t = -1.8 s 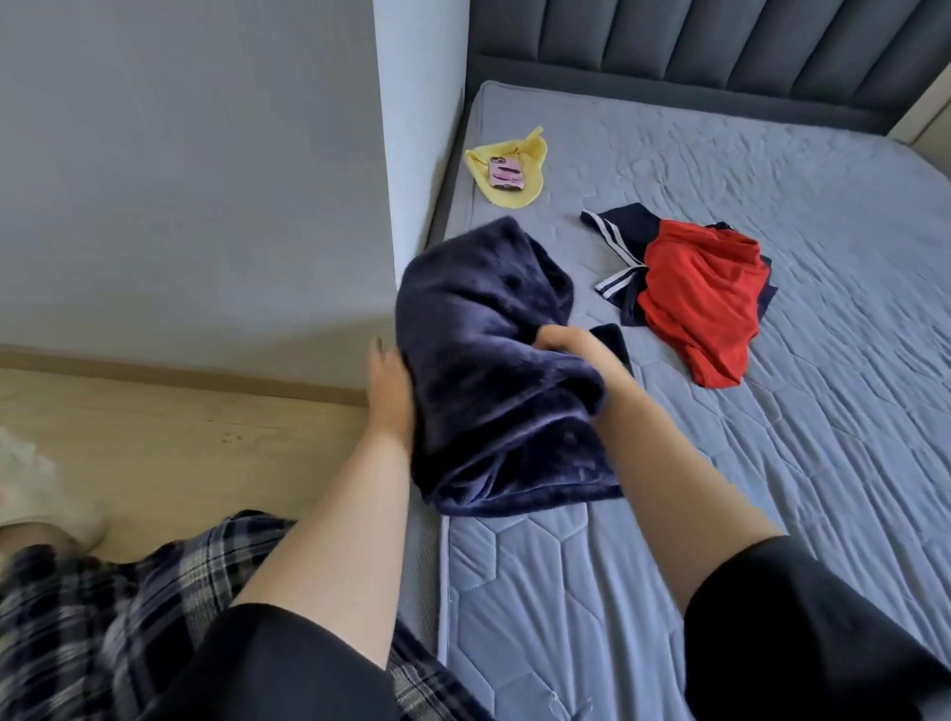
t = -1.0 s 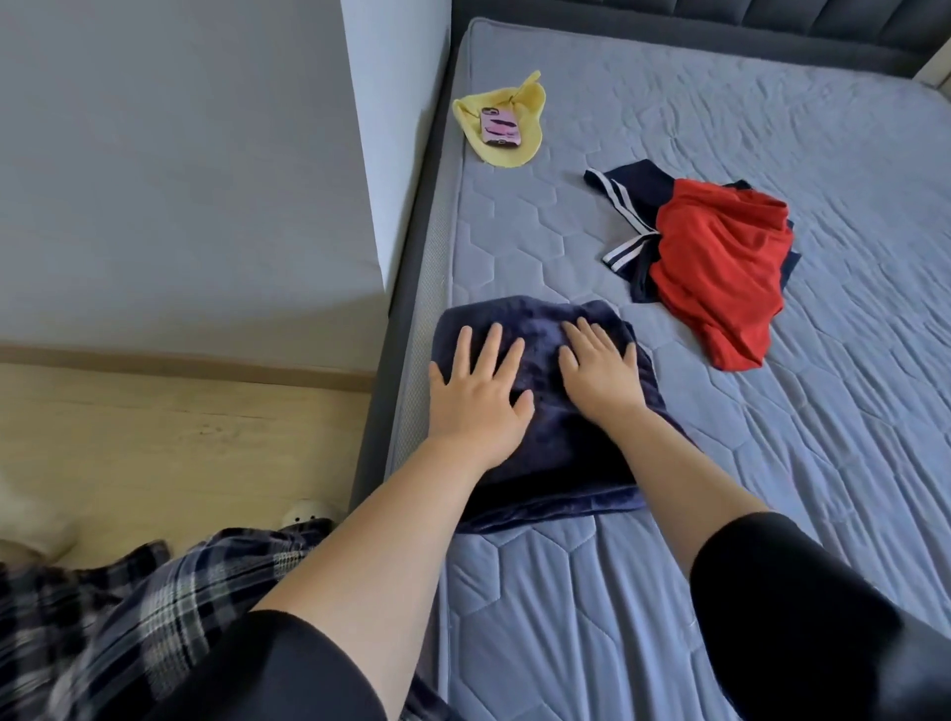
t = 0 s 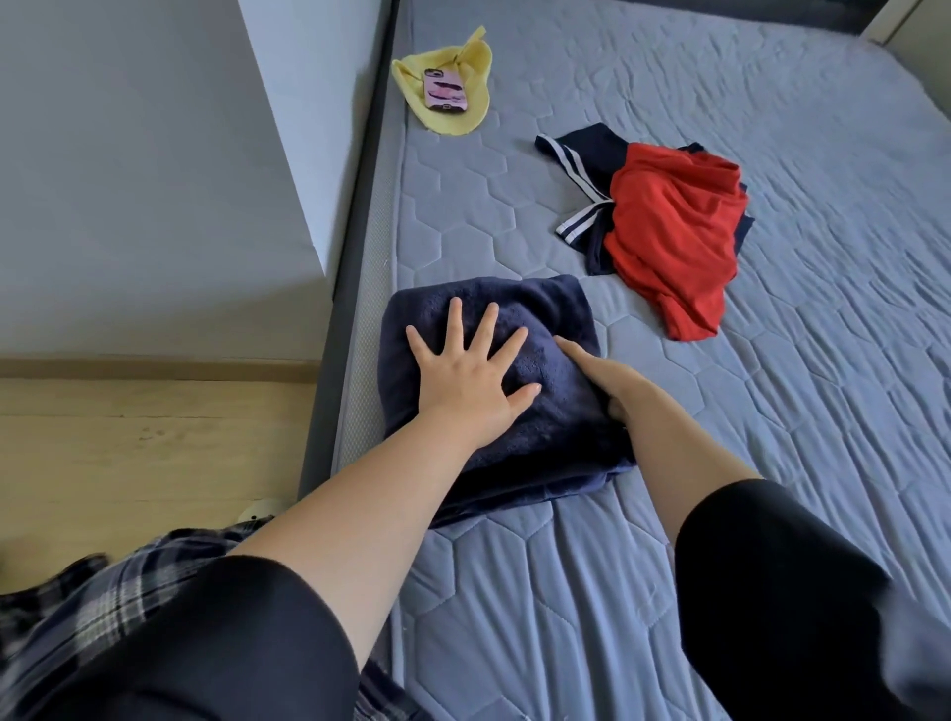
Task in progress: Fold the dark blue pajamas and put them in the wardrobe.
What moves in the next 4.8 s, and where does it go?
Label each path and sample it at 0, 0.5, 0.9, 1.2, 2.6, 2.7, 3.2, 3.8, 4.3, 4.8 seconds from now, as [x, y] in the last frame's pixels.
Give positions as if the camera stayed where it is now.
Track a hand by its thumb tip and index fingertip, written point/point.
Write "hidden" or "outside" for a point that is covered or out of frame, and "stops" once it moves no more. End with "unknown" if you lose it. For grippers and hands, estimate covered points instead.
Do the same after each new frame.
dark blue fleece pajamas: [505, 398] [497, 386] [322, 310] outside hidden hidden hidden hidden hidden hidden
left hand: [540, 380]/[521, 320] [505, 348]/[500, 308] [269, 267]/[245, 200] outside unknown
right hand: [548, 334]/[563, 375] [549, 352]/[559, 362] [364, 253]/[388, 272] outside unknown

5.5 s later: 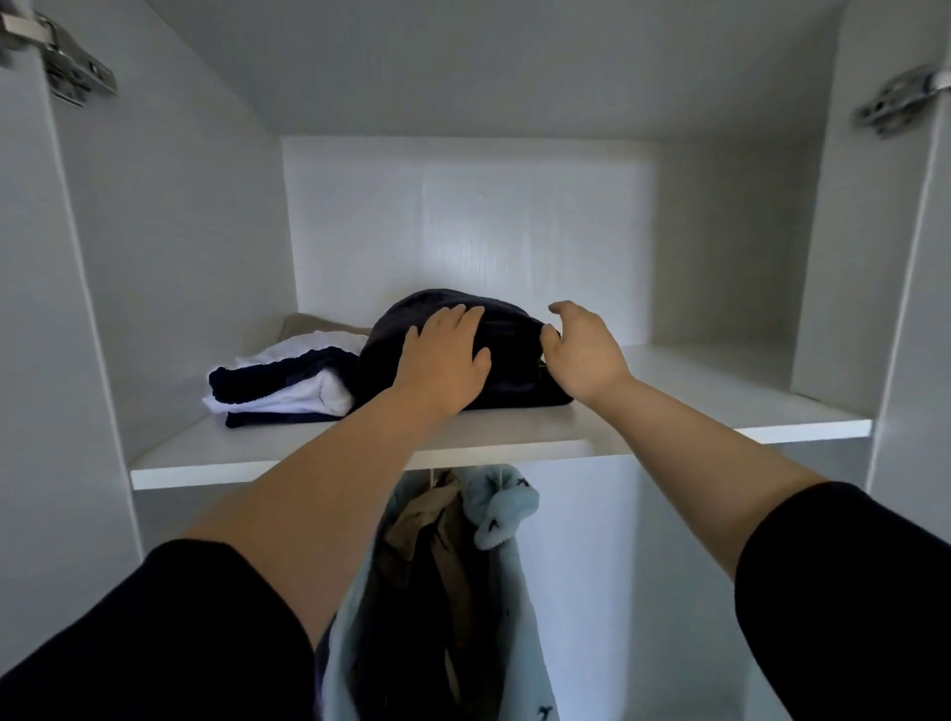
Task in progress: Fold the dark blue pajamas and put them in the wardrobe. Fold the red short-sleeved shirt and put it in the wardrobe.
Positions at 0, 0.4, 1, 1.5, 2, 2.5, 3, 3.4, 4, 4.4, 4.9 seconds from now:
left hand: [482, 343]/[474, 301] [719, 381]/[724, 303] unknown
right hand: [549, 321]/[554, 304] [824, 361]/[826, 336] unknown

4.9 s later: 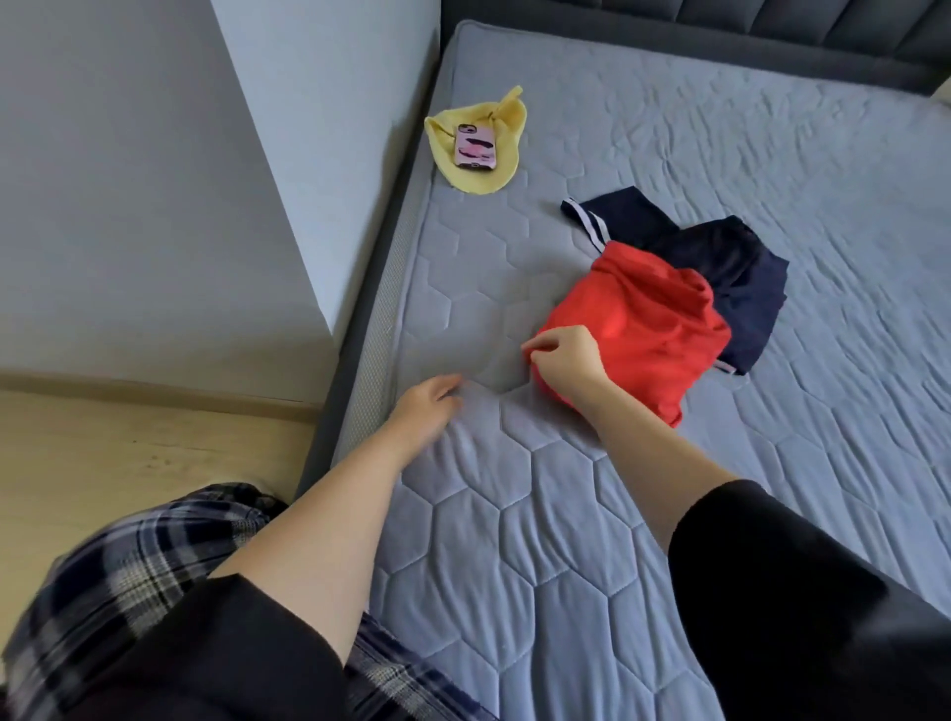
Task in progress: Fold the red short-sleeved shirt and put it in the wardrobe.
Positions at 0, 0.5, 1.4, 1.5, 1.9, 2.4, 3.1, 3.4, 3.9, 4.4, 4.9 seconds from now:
red short-sleeved polo shirt: [636, 330] [491, 374] [464, 362] [462, 362] [465, 370] [465, 381] [469, 445] [463, 452] [460, 477] [454, 485] [449, 484]
left hand: [456, 398]/[459, 377] [397, 370]/[413, 383] [341, 405]/[331, 381] [363, 413]/[326, 378] [314, 401]/[326, 382] [356, 395]/[335, 399] [391, 404]/[363, 373] [359, 419]/[360, 387] [278, 355]/[255, 328] [384, 409]/[367, 390] [371, 387]/[365, 405]
right hand: [544, 355]/[526, 350] [449, 441]/[497, 387] [488, 422]/[534, 361] [464, 427]/[481, 337] [552, 412]/[552, 391] [490, 419]/[482, 324] [477, 407]/[465, 381] [471, 396]/[462, 403] [475, 267]/[481, 261] [412, 413]/[424, 409] [471, 368]/[460, 387]

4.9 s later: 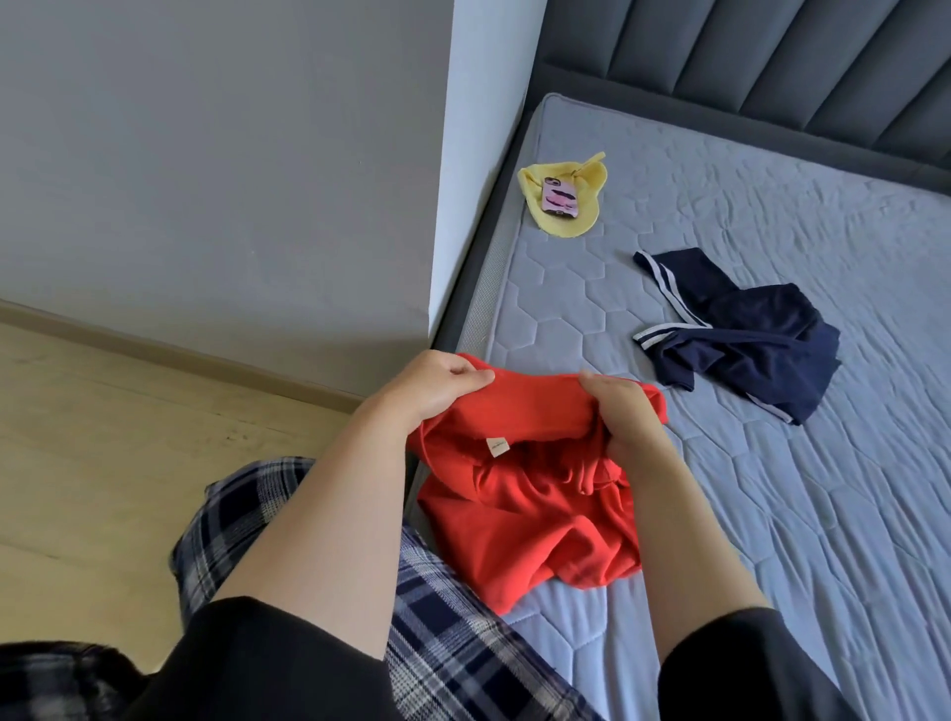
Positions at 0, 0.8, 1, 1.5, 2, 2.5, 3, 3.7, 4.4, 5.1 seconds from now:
red short-sleeved polo shirt: [538, 476] [540, 480] [537, 481] [542, 480] [542, 471] [538, 459] [529, 455] [525, 447] outside hidden
left hand: [492, 377]/[484, 392] [416, 391]/[410, 391] [411, 392]/[413, 396] [434, 367]/[455, 357] [473, 350]/[461, 367] [424, 380]/[411, 388] [410, 359]/[432, 352] [419, 297]/[419, 302] unknown
right hand: [574, 375]/[564, 389] [524, 413]/[569, 410] [509, 446]/[550, 417] [606, 442]/[599, 426] [603, 372]/[596, 362] [601, 351]/[594, 340] [616, 322]/[606, 315] [508, 303]/[485, 277] unknown

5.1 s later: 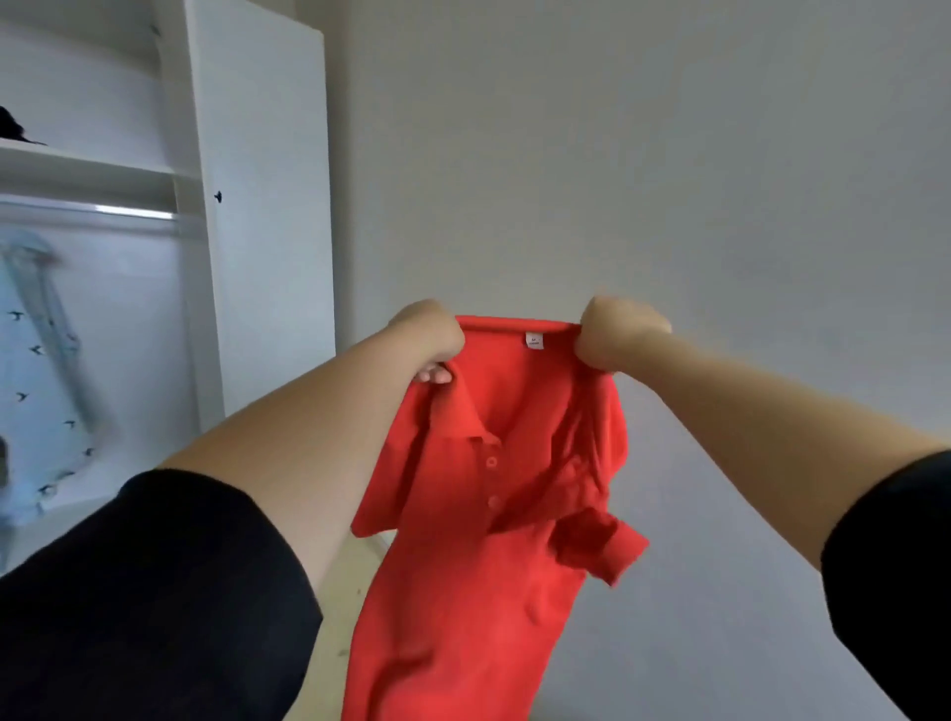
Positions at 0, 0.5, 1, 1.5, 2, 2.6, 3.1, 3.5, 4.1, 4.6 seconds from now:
red short-sleeved polo shirt: [490, 528] [547, 556] [547, 526] [803, 595] hidden outside outside outside outside outside
left hand: [430, 344]/[438, 369] [482, 399]/[491, 388] [493, 373]/[488, 375] [666, 271]/[651, 274] outside outside outside outside outside outside
right hand: [599, 348]/[599, 358] [569, 381]/[565, 388] [640, 387]/[639, 397] outside unknown

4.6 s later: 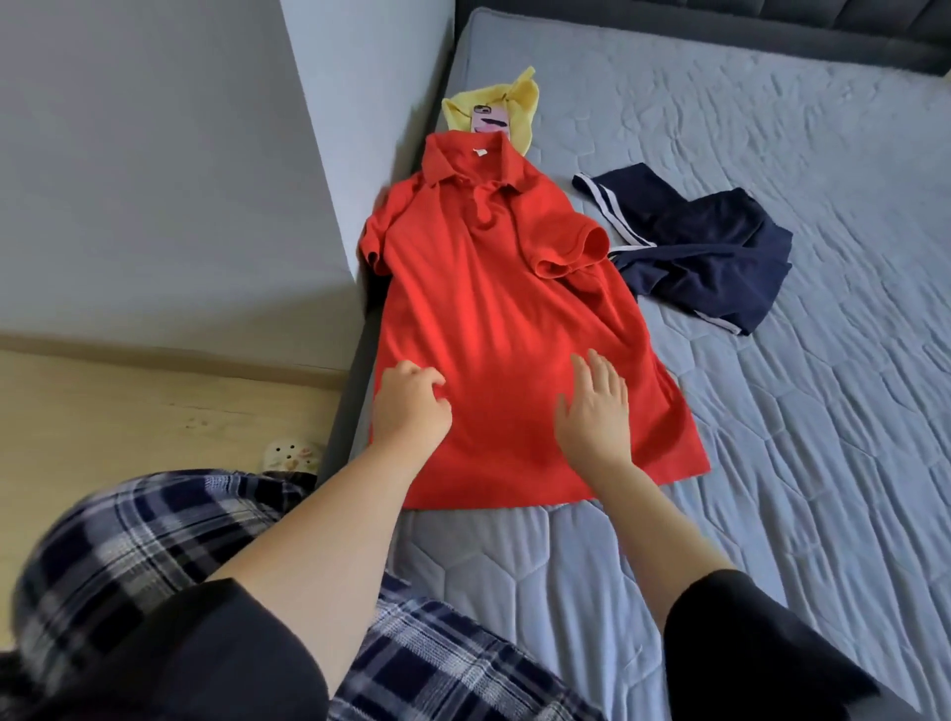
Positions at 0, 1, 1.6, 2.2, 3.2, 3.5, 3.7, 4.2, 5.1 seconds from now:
red short-sleeved polo shirt: [513, 334] [503, 336] [504, 310] [501, 307] [501, 315] [508, 334] [510, 342] [503, 331] [514, 325]
left hand: [436, 394]/[442, 377] [387, 371]/[424, 401] [470, 417]/[417, 317] [445, 350]/[425, 339] [422, 367]/[430, 337] [348, 413]/[378, 395] [361, 489]/[375, 496] [449, 387]/[455, 354] [491, 323]/[493, 287]
right hand: [567, 396]/[579, 357] [447, 463]/[458, 389] [479, 375]/[478, 390] [465, 414]/[494, 411] [454, 410]/[439, 391] [482, 421]/[447, 418] [437, 442]/[433, 435] [586, 357]/[611, 325] [666, 186]/[693, 192]

